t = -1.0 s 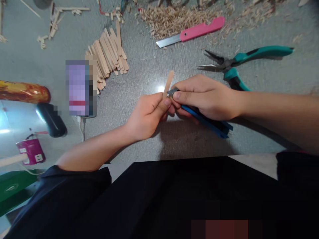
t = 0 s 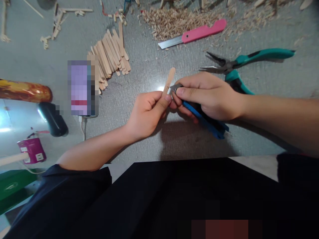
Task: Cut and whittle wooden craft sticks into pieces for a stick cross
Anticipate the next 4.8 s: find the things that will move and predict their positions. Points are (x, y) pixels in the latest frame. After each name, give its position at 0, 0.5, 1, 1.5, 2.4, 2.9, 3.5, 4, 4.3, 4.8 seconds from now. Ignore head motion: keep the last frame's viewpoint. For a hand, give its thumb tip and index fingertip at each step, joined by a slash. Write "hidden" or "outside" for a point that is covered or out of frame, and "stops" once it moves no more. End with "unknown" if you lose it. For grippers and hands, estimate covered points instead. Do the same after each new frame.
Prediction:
wooden craft stick: (167, 85) (168, 86) (168, 86) (168, 87) (170, 94) (169, 91) (170, 92) (168, 87) (168, 89) (172, 92)
blue utility knife: (199, 114) (199, 113) (199, 117) (200, 120) (208, 128) (205, 119) (204, 122) (200, 117) (200, 118) (205, 130)
left hand: (182, 91)/(170, 112) (183, 94)/(173, 112) (182, 94)/(171, 113) (182, 95)/(172, 114) (175, 108)/(168, 120) (182, 103)/(175, 120) (186, 101)/(173, 120) (183, 97)/(171, 114) (182, 99)/(170, 115) (180, 104)/(170, 117)
right hand: (167, 93)/(181, 106) (167, 89)/(181, 102) (163, 95)/(180, 109) (164, 97)/(183, 110) (169, 105)/(185, 117) (169, 101)/(183, 114) (168, 104)/(180, 116) (166, 97)/(181, 110) (164, 97)/(180, 110) (166, 101)/(187, 114)

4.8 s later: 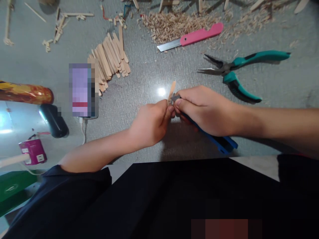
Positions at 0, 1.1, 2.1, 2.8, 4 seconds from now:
blue utility knife: (203, 131) (197, 120) (199, 120) (199, 122) (201, 124)
right hand: (165, 102)/(186, 115) (166, 98)/(178, 111) (167, 99)/(180, 112) (165, 102)/(177, 115) (164, 100)/(178, 114)

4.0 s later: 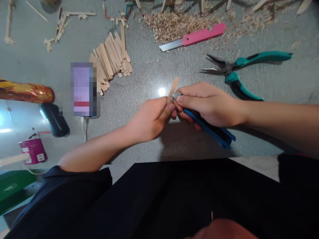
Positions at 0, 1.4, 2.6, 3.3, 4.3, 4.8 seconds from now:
blue utility knife: (203, 123) (202, 120) (201, 126) (207, 118) (203, 119) (206, 125)
left hand: (185, 102)/(172, 117) (181, 100)/(171, 111) (181, 98)/(173, 109) (180, 97)/(171, 111) (180, 96)/(172, 108) (181, 100)/(170, 113)
right hand: (166, 100)/(179, 113) (168, 98)/(181, 109) (175, 96)/(185, 109) (168, 98)/(186, 109) (164, 96)/(184, 109) (166, 102)/(187, 114)

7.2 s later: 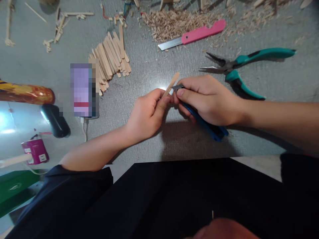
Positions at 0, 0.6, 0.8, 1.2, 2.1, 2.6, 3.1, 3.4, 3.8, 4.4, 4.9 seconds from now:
wooden craft stick: (170, 86) (171, 91) (172, 93) (173, 97) (172, 94) (171, 89) (171, 91) stops
blue utility knife: (200, 118) (179, 93) (177, 95) (226, 138) (207, 123) (204, 118) (202, 124) (203, 128) (203, 126) (202, 124) (204, 124)
left hand: (178, 96)/(172, 105) (177, 96)/(170, 111) (178, 98)/(168, 114) (180, 105)/(168, 117) (182, 101)/(170, 115) (182, 95)/(170, 110) (175, 98)/(170, 109) (174, 101)/(167, 112) (181, 97)/(167, 113) (179, 96)/(170, 111) (183, 97)/(169, 114)
right hand: (166, 92)/(181, 106) (172, 99)/(179, 106) (177, 102)/(180, 106) (174, 106)/(181, 113) (168, 103)/(180, 113) (167, 96)/(181, 108) (173, 97)/(184, 109) (174, 100)/(184, 112) (164, 98)/(179, 110) (164, 96)/(180, 109) (163, 101)/(181, 113)

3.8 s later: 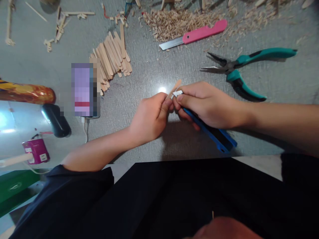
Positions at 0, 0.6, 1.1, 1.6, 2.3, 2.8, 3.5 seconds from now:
blue utility knife: (204, 126) (204, 124) (206, 123) (203, 122) (204, 123) (203, 121) (205, 118)

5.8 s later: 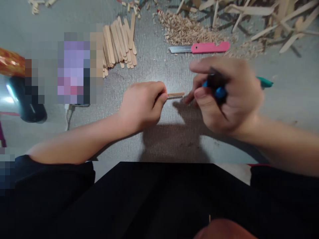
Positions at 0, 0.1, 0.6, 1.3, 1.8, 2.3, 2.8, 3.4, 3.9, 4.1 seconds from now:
blue utility knife: (215, 85) (199, 90) (178, 100) (177, 99) (174, 100) stops
left hand: (170, 95)/(161, 102) (170, 95)/(161, 101) (164, 96)/(162, 102) (163, 96)/(161, 102) (165, 97)/(162, 102) (164, 95)/(161, 101) (165, 94)/(161, 100) (165, 96)/(161, 100) (168, 103)/(158, 111) (166, 102)/(157, 111)
right hand: (183, 93)/(180, 82) (178, 96)/(181, 87) (176, 103)/(186, 101) (175, 103)/(185, 100) (174, 104)/(182, 101) (173, 102)/(180, 101) (172, 101)/(178, 100) (173, 102)/(180, 98) stops

